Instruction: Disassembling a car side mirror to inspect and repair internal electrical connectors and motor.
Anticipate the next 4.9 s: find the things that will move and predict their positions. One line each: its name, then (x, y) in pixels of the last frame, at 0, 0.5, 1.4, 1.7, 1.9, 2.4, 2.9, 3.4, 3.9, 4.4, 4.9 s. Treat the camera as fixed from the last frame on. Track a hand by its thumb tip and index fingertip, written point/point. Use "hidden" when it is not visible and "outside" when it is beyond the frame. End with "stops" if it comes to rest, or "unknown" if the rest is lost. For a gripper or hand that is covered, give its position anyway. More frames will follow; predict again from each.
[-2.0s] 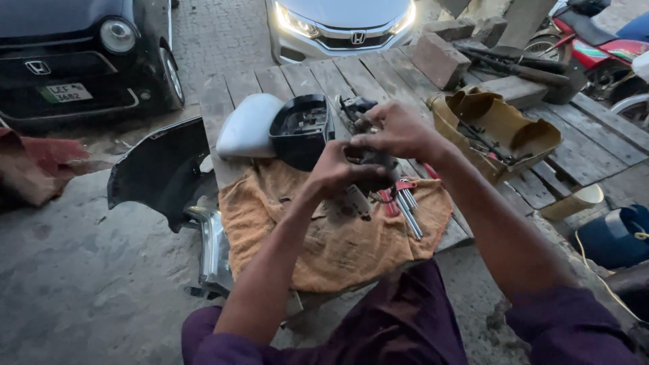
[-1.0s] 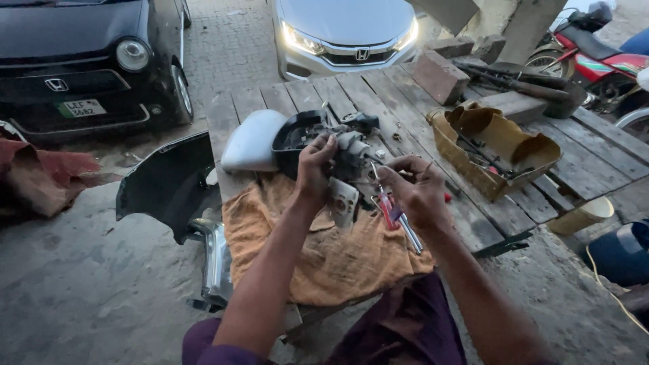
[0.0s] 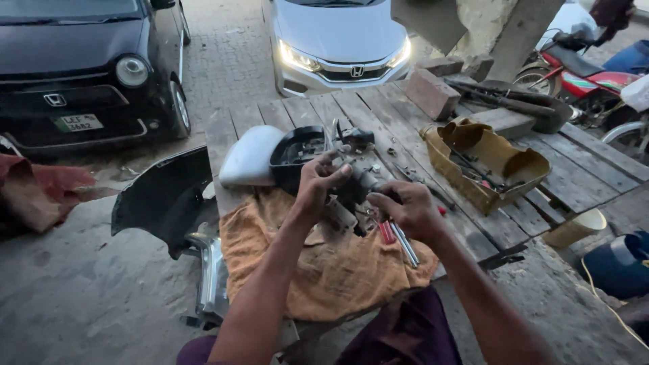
grey mirror motor assembly with wiring: (349, 187) (344, 181) (342, 177) (331, 171) (346, 175) (361, 178) (364, 186) (369, 191) (362, 176) (343, 181) (335, 182)
left hand: (350, 166)/(343, 151) (347, 162)/(338, 150) (348, 157)/(342, 156) (330, 150)/(324, 141) (353, 161)/(340, 145) (364, 167)/(362, 157) (352, 162)/(351, 169) (367, 168)/(358, 162) (378, 179)/(361, 165) (337, 161)/(339, 164) (330, 157)/(337, 164)
right hand: (369, 197)/(376, 204) (371, 201)/(370, 188) (393, 204)/(395, 213) (406, 210)/(418, 185) (384, 198)/(388, 178) (390, 185)/(383, 174) (375, 191)/(372, 185) (395, 181)/(394, 183) (404, 181)/(405, 181) (428, 177)/(433, 170) (354, 176)/(356, 178)

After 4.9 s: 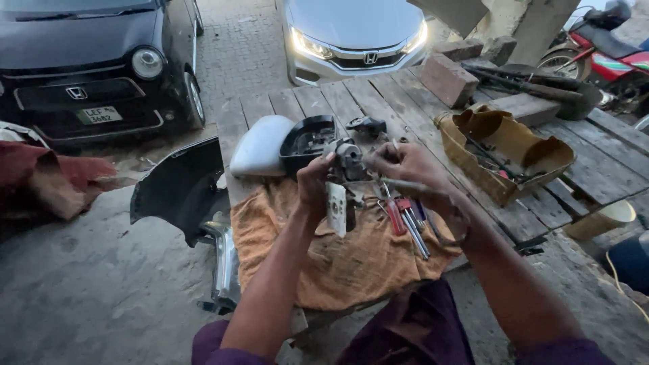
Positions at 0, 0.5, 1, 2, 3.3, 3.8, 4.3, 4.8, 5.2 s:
grey mirror motor assembly with wiring: (346, 172) (348, 179) (344, 186) (339, 180) (329, 176) stops
red-handled screwdriver: (393, 213) hidden hidden hidden (400, 152) (376, 175) (379, 178) stops
blue-handled screwdriver: (416, 208) hidden hidden (396, 207) (369, 222) stops
left hand: (341, 148)/(347, 155) (356, 154)/(360, 152) (337, 143)/(358, 155) (303, 132)/(345, 146) (306, 140)/(332, 150) (295, 141)/(315, 143) (301, 139)/(338, 138) (306, 141)/(338, 142) (309, 139)/(336, 138)
right hand: (364, 166)/(367, 168) (352, 179)/(357, 173) (353, 163)/(363, 182) (424, 147)/(414, 168) (396, 159)/(404, 143) (377, 182)/(381, 180) (379, 185)/(381, 186) stops

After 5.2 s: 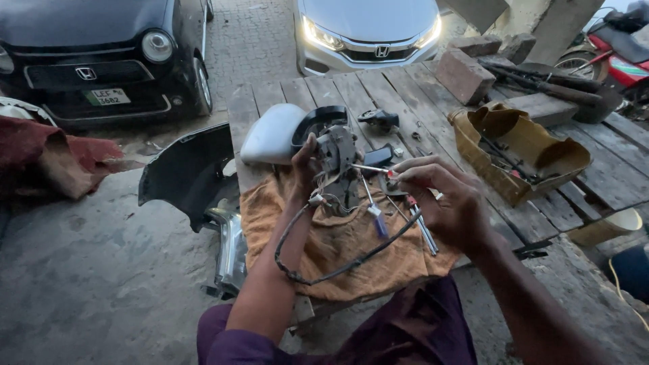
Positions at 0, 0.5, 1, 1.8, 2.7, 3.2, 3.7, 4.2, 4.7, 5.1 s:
grey mirror motor assembly with wiring: (337, 162) (339, 164) (343, 165) (344, 174) stops
red-handled screwdriver: (392, 172) (404, 167) (406, 168) (407, 176) (405, 165) (407, 169) (408, 166) (408, 167) (418, 161) (373, 164)
left hand: (320, 129)/(347, 130) (330, 131)/(348, 132) (337, 125)/(352, 136) (332, 135)/(353, 165) (330, 136)/(352, 148) (328, 141)/(350, 154) (330, 133)/(352, 144) (331, 136)/(358, 146) (333, 137)/(353, 146) (335, 134)/(344, 141)
right hand: (393, 180)/(395, 181) (410, 177)/(405, 170) (410, 172)/(406, 167) (410, 175)/(404, 185) (407, 179)/(400, 165) (416, 156)/(415, 180) (412, 178)/(409, 163) (423, 162)/(420, 173) (425, 165)/(418, 158) (355, 179)/(365, 182)

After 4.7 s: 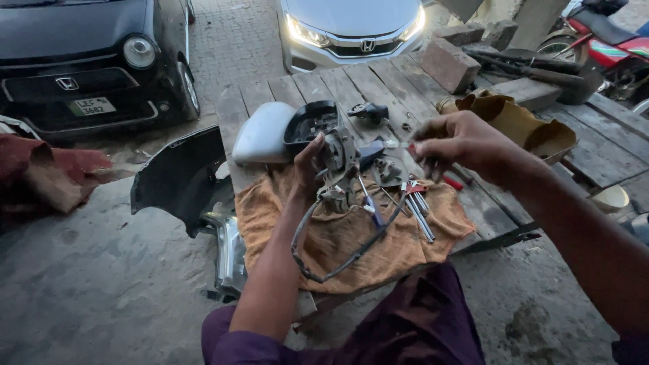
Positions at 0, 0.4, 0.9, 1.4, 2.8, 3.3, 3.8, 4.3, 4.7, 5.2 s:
grey mirror motor assembly with wiring: (338, 162) (333, 165) (338, 163) (337, 169) (369, 165) (361, 170) (359, 175) stops
red-handled screwdriver: (410, 149) (366, 156) (383, 130) (423, 132) hidden (406, 136) (423, 114) (403, 123) stops
left hand: (325, 131)/(345, 139) (326, 129)/(335, 135) (332, 123)/(348, 141) (321, 120)/(349, 138) (368, 143)/(375, 132) (361, 135)/(363, 135) (365, 140)/(356, 145) (358, 133)/(360, 143) (361, 132)/(358, 148) (360, 132)/(355, 148)
right hand: (417, 152)/(410, 146) (349, 171)/(359, 174) (369, 153)/(381, 163) (422, 143)/(428, 147) (367, 145)/(363, 155) (393, 144)/(394, 137) (421, 114)/(429, 95) (404, 122)/(423, 77) (402, 124)/(419, 85) (403, 122)/(416, 87)

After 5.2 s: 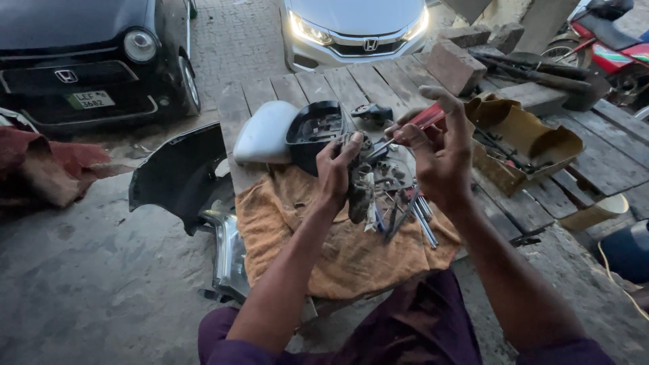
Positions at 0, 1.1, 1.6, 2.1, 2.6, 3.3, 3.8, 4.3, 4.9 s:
red-handled screwdriver: (408, 129) (393, 138) (404, 138) (400, 142) (410, 137) (407, 135) (405, 141) (408, 130) (426, 137)
right hand: (411, 127)/(426, 91) (398, 96)/(406, 122) (398, 137)/(404, 129) (393, 128)/(409, 141) (397, 149)/(399, 131) (387, 142)/(397, 128) (396, 129)/(410, 141) (386, 145)/(394, 115) (415, 119)/(411, 121)

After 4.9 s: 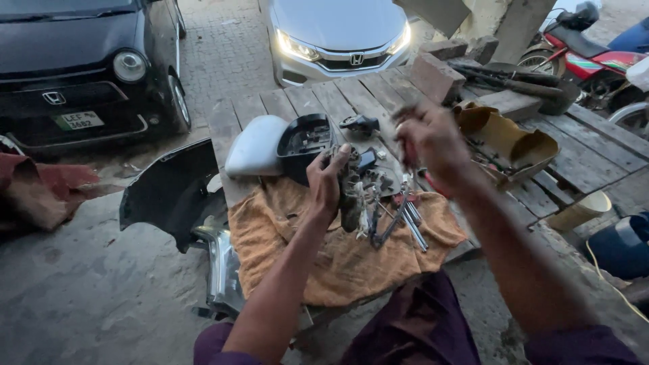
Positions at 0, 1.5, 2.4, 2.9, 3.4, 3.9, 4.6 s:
red-handled screwdriver: (408, 144) (416, 141) (444, 149) (397, 173) (400, 174) (403, 174) (407, 177)
left hand: (351, 146)/(347, 161) (350, 149)/(354, 153) (343, 146)/(357, 142) (345, 144)/(349, 135) (349, 148)/(353, 134) (360, 152)/(363, 146) (357, 149)/(362, 146)
right hand: (397, 127)/(393, 129) (424, 144)/(430, 141) (453, 147)/(445, 142) (398, 180)/(397, 172) (408, 175)/(400, 177) (405, 189)/(396, 174) (413, 178)/(410, 192)

